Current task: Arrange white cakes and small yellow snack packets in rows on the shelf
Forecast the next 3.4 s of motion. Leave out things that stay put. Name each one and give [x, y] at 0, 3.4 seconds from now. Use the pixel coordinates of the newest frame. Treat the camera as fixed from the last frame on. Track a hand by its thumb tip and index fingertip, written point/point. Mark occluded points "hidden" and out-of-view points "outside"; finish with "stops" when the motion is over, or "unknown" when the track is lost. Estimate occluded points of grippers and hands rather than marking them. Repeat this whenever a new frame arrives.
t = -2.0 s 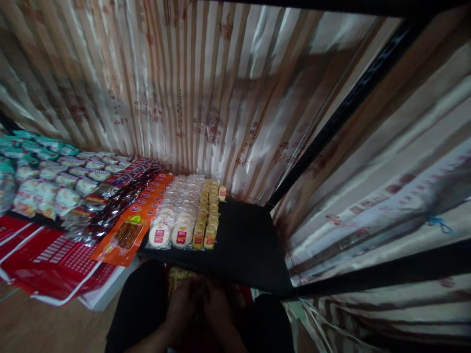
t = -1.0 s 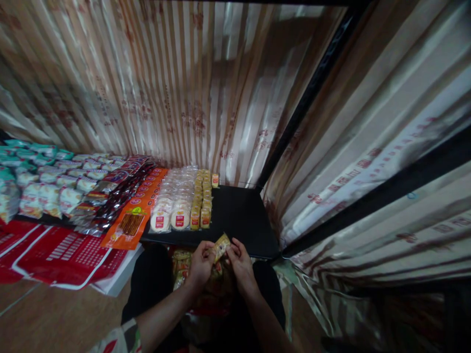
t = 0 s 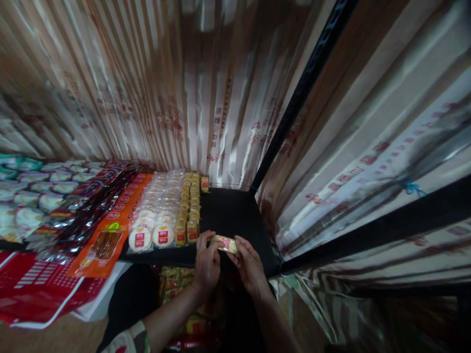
small yellow snack packet: [224, 244] [204, 187]
left hand: [212, 252]/[224, 246] [227, 265]/[221, 244]
right hand: [237, 240]/[236, 237] [220, 248]/[213, 238]

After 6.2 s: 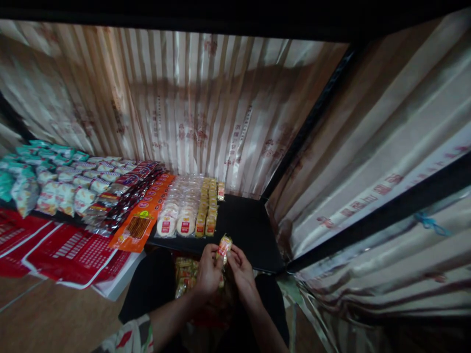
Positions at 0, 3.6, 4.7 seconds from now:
small yellow snack packet: [224, 250] [221, 196] [221, 196]
left hand: [222, 254]/[222, 251] [227, 266]/[230, 257] [195, 270]/[197, 265]
right hand: [228, 251]/[228, 245] [226, 256]/[221, 248] [212, 274]/[207, 267]

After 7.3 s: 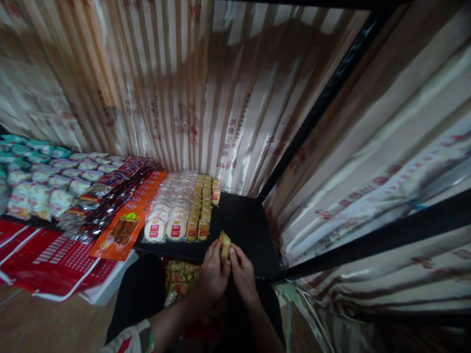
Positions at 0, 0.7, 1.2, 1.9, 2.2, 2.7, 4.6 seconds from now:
small yellow snack packet: [224, 246] [227, 233] [225, 216] [217, 202] stops
left hand: [225, 260]/[222, 242] [223, 237]/[222, 227] [230, 240]/[228, 222] [221, 212]/[218, 206] [220, 212]/[217, 206] [221, 213]/[218, 207] [181, 260]/[185, 256]
right hand: [231, 249]/[227, 244] [228, 236]/[228, 231] [227, 220]/[227, 219] [218, 204]/[219, 200] stops

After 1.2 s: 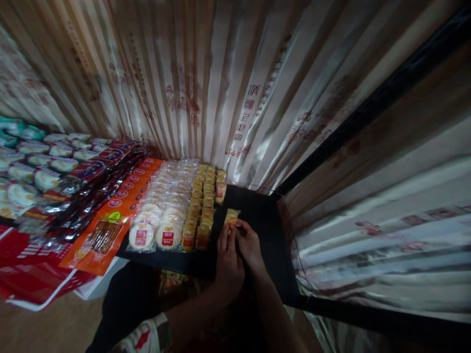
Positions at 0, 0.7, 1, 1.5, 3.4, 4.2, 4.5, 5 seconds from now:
small yellow snack packet: [231, 219] [221, 199] stops
small yellow snack packet: hidden hidden hidden hidden hidden hidden [190, 296] [222, 282]
left hand: [236, 255]/[234, 229] [226, 217]/[222, 206] [225, 216]/[222, 206] [226, 218]/[223, 208] [177, 266]/[182, 260] unknown
right hand: [234, 228]/[234, 225] [222, 204]/[223, 198] stops

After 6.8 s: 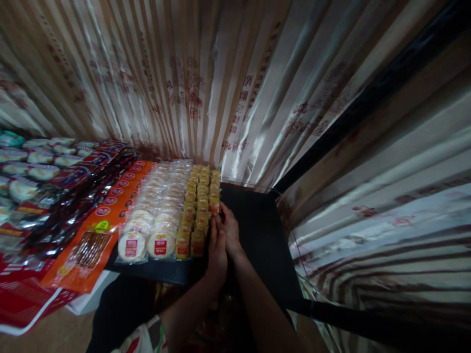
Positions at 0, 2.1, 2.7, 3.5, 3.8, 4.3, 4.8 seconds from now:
small yellow snack packet: hidden hidden [204, 323] [217, 339] [220, 311] [226, 274] [221, 228]
right hand: [216, 213]/[218, 202] [210, 299]/[204, 287] [204, 340]/[207, 316] outside/[225, 313] [240, 329]/[228, 302] [227, 295]/[228, 275] [223, 234]/[224, 223]

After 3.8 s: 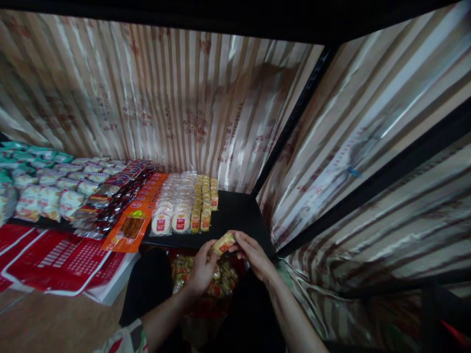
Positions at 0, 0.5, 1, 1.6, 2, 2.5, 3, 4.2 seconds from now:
small yellow snack packet: [224, 243] [226, 234] [220, 213] [216, 207] stops
left hand: [215, 250]/[217, 243] [223, 237]/[221, 236] [222, 228]/[220, 223] [221, 217]/[217, 212] [220, 217]/[217, 213] [220, 218]/[217, 213] [221, 225]/[218, 219] [211, 265]/[214, 263]
right hand: [234, 233]/[228, 233] [227, 236]/[227, 231] [222, 215]/[222, 210] [218, 210]/[218, 205] [217, 210]/[218, 205] [217, 209]/[218, 203] [220, 215]/[221, 210] [217, 268]/[212, 263]

